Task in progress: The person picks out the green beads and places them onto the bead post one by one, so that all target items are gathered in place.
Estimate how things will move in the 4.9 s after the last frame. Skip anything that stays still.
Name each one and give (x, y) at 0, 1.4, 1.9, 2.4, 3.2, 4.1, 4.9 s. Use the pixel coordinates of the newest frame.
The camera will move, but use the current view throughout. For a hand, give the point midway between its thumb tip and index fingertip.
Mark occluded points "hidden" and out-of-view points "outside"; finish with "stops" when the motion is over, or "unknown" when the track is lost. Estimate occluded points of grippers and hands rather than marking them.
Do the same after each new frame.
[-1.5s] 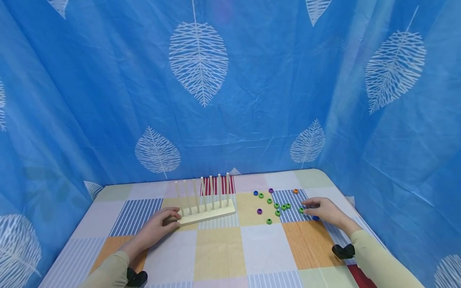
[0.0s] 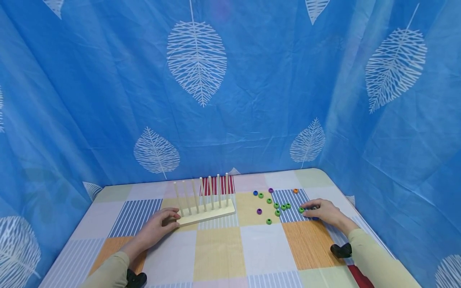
green bead: (301, 210) (301, 210) (301, 210) (301, 210) (301, 210) (302, 211) (282, 191)
right hand: (304, 211) (304, 211) (304, 211) (304, 211) (304, 211) (305, 210) (284, 192)

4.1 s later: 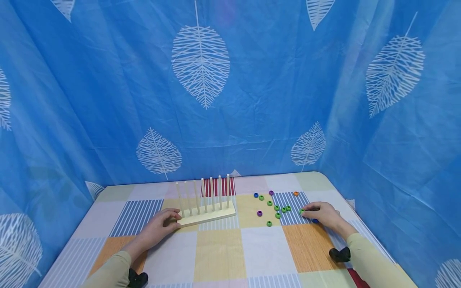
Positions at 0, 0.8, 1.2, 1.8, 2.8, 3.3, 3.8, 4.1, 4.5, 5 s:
green bead: (303, 213) (282, 192) (268, 183) (249, 176) (219, 170) (207, 170) (195, 171) (188, 174) (182, 177) (177, 179)
right hand: (305, 213) (284, 194) (270, 185) (250, 178) (220, 172) (208, 171) (196, 172) (189, 175) (183, 178) (177, 181)

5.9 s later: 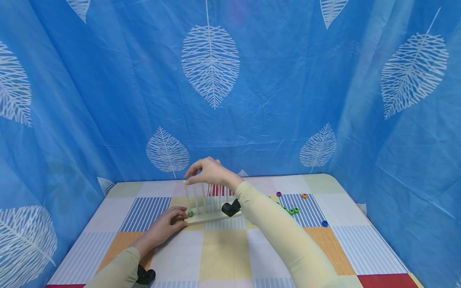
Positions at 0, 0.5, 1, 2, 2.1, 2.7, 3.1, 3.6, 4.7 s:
right hand: (186, 181) (200, 178) (236, 171) (279, 189) (282, 192) (297, 208) (298, 210) stops

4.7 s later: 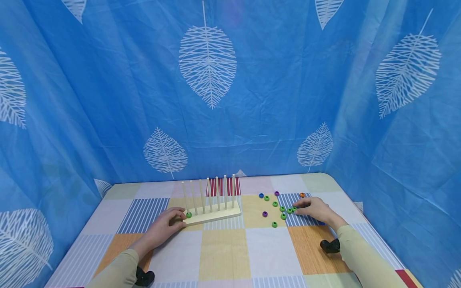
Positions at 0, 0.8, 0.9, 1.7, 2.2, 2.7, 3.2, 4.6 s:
green bead: (294, 210) (294, 210) (294, 210) (294, 210) (294, 210) (295, 209) (299, 200) (266, 172)
right hand: (296, 211) (297, 210) (297, 211) (297, 211) (297, 211) (297, 210) (300, 202) (268, 175)

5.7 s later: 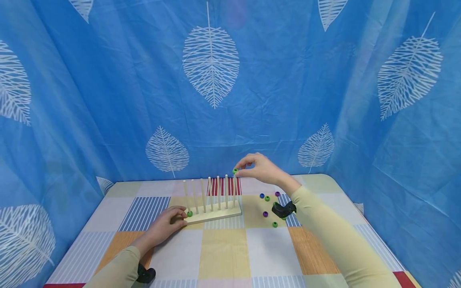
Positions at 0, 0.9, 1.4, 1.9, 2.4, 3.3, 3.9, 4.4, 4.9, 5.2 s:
green bead: (236, 171) (211, 172) (201, 173) (193, 172) (187, 175) (184, 179) (189, 210) stops
right hand: (236, 173) (212, 174) (201, 175) (195, 173) (188, 174) (185, 179) (192, 174) (234, 166) (271, 184) (285, 196)

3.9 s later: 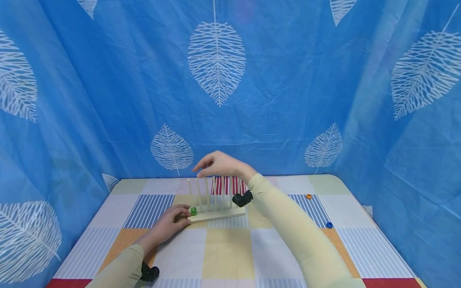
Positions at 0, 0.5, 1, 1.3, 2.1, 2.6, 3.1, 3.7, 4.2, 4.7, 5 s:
right hand: (197, 174) (239, 166) (277, 185) (291, 197) (301, 213) stops

